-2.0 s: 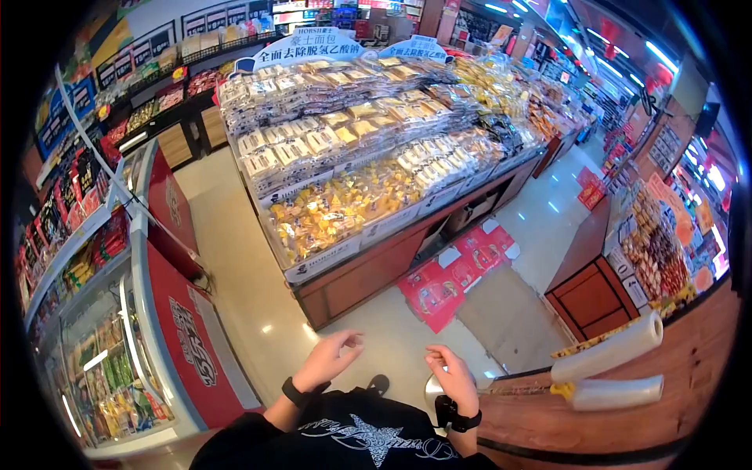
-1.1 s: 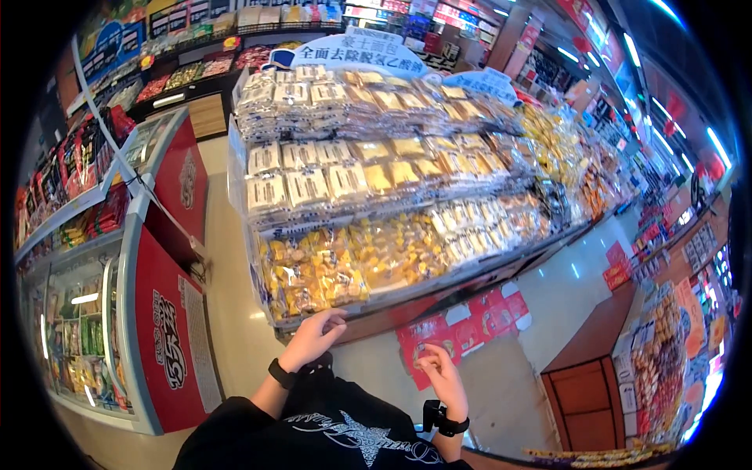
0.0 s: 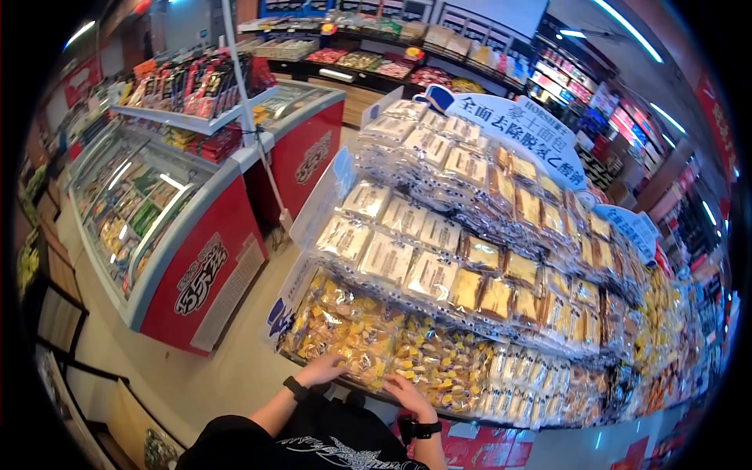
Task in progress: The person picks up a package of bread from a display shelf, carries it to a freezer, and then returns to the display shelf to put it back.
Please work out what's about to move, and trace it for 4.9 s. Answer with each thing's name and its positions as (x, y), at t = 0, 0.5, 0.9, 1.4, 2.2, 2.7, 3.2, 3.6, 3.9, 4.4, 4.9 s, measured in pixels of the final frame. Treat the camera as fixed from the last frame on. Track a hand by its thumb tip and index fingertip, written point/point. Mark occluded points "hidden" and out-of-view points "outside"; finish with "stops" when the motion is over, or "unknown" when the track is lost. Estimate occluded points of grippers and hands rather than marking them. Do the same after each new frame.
clear bag of small yellow bread rolls: (365, 365) (362, 359) (285, 375) (155, 421) (97, 413) (83, 368) (60, 339) (50, 337) (49, 326) (47, 276) (66, 247)
left hand: (350, 369)/(345, 362) (351, 376)/(347, 362) (270, 407)/(267, 388) (152, 448)/(149, 443) (95, 434)/(94, 433) (75, 383)/(73, 380) (50, 353)/(50, 348) unknown
right hand: (384, 385)/(384, 377) (378, 387)/(373, 377) (323, 390)/(311, 379) (176, 429)/(168, 421) (95, 395)/(89, 387) (83, 351)/(84, 352) (59, 324)/(60, 326) (49, 323)/(49, 324) (47, 310)/(47, 310) (47, 264)/(49, 264) (68, 242)/(70, 243)

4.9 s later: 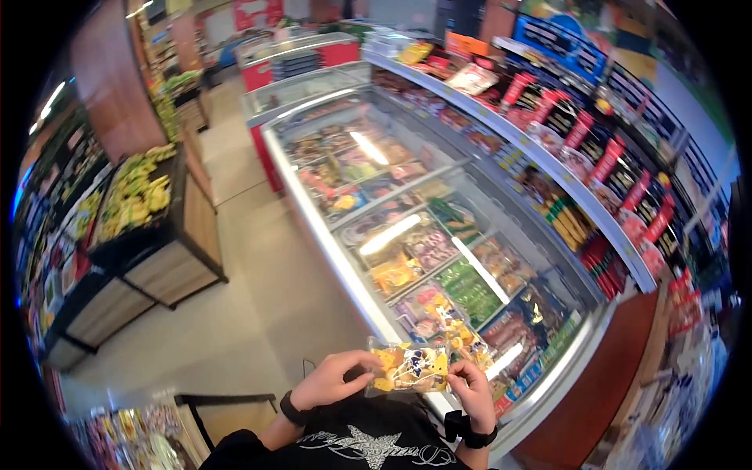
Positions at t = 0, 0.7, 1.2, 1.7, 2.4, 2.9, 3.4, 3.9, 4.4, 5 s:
clear bag of small yellow bread rolls: (410, 367) (445, 336) (435, 339) (445, 318) (463, 341) stops
left hand: (372, 377)/(378, 364) (415, 318)/(422, 318) (416, 324)/(417, 325) (425, 310)/(434, 301) (461, 450)/(471, 447) outside outside unknown
right hand: (447, 377)/(448, 377) (466, 365)/(467, 366) (448, 364)/(450, 366) (443, 343)/(455, 338) outside outside unknown

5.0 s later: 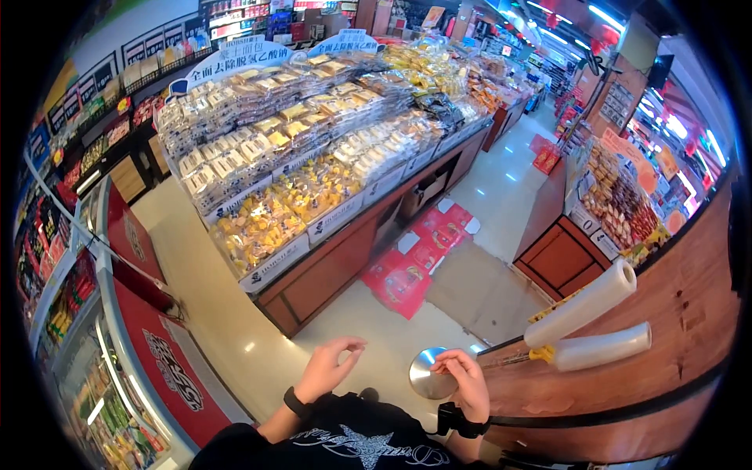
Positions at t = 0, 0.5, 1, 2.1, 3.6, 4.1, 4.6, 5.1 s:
clear bag of small yellow bread rolls: (317, 204) (317, 204) (317, 204) (309, 218) (268, 314) (278, 396) (256, 465) outside
left hand: (359, 352)/(362, 343) (359, 290)/(361, 284) (321, 210)/(324, 205) (307, 210)/(293, 209) (250, 331)/(248, 331) (293, 411)/(283, 423) outside outside
right hand: (446, 361)/(436, 360) (429, 295)/(422, 294) (379, 218)/(373, 218) (325, 199)/(318, 194) (267, 290)/(257, 295) (263, 392)/(256, 398) outside outside

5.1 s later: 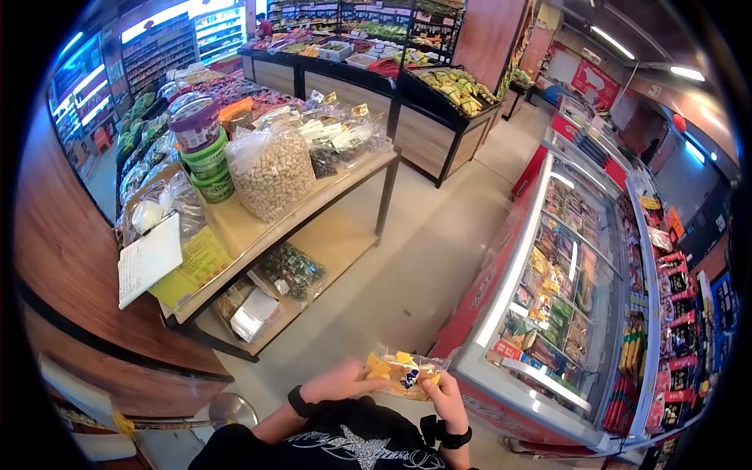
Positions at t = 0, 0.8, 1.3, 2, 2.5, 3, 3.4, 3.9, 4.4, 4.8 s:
clear bag of small yellow bread rolls: (404, 375) (403, 267) (429, 245) (484, 236) (503, 225) (499, 231) (508, 260) (514, 309) (526, 325) (531, 335)
left hand: (383, 386)/(379, 376) (382, 241)/(379, 245) (419, 208)/(420, 208) (489, 199)/(490, 199) (509, 180)/(512, 183) (512, 184)/(511, 190) (530, 213)/(532, 220) (541, 276)/(540, 279) (547, 290)/(549, 292) (553, 266)/(555, 274)
right hand: (421, 381)/(418, 373) (409, 248)/(408, 250) (442, 211)/(439, 216) (508, 199)/(509, 202) (523, 189)/(524, 193) (518, 196)/(521, 204) (532, 231)/(533, 239) (539, 296)/(536, 312) (542, 311)/(542, 327) (541, 302)/(541, 312)

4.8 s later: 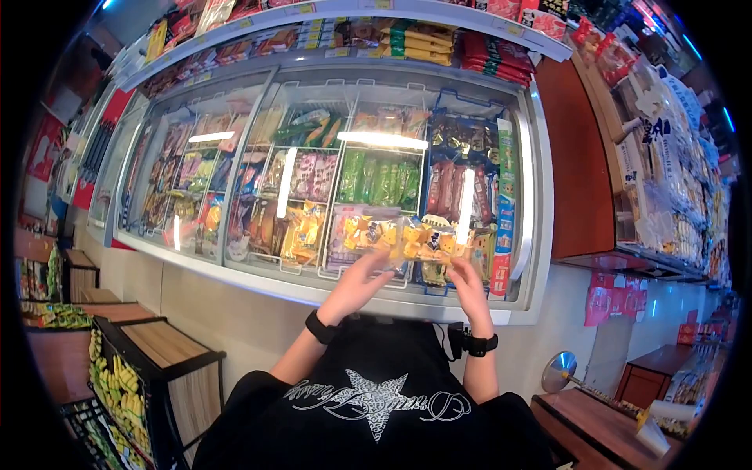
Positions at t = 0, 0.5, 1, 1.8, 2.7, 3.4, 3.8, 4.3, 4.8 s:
left hand: (390, 275)/(387, 256) (377, 322)/(387, 304) (437, 375)/(449, 360) (534, 452)/(543, 442) (617, 398)/(620, 392) (644, 360)/(645, 355) (659, 355)/(660, 348) (665, 348)/(665, 341) (683, 291)/(683, 284)
right hand: (449, 271)/(453, 258) (418, 334)/(425, 324) (460, 384)/(467, 376) outside/(525, 466) (597, 420)/(598, 416) (632, 381)/(631, 377) (648, 378)/(648, 373) (648, 372)/(648, 368) (672, 317)/(672, 312)

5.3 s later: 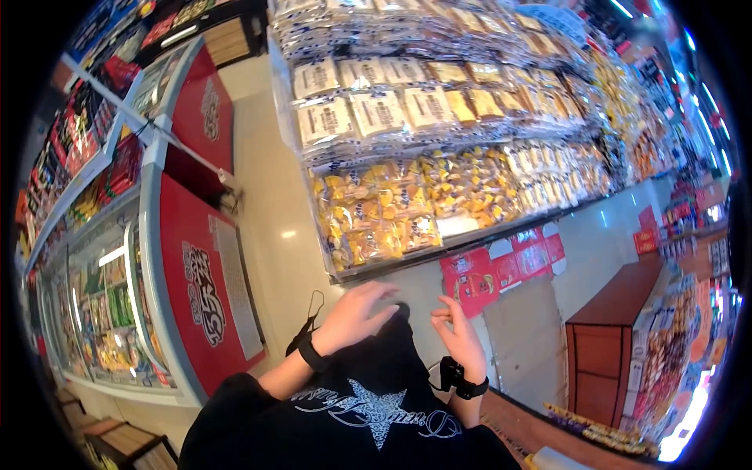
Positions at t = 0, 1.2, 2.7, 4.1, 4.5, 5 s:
clear bag of small yellow bread rolls: (411, 234) (405, 225) (315, 464) outside outside outside
left hand: (394, 309)/(395, 289) (393, 215)/(372, 208) outside outside outside outside
right hand: (433, 321)/(441, 299) (425, 213)/(418, 203) outside/(302, 463) outside outside outside

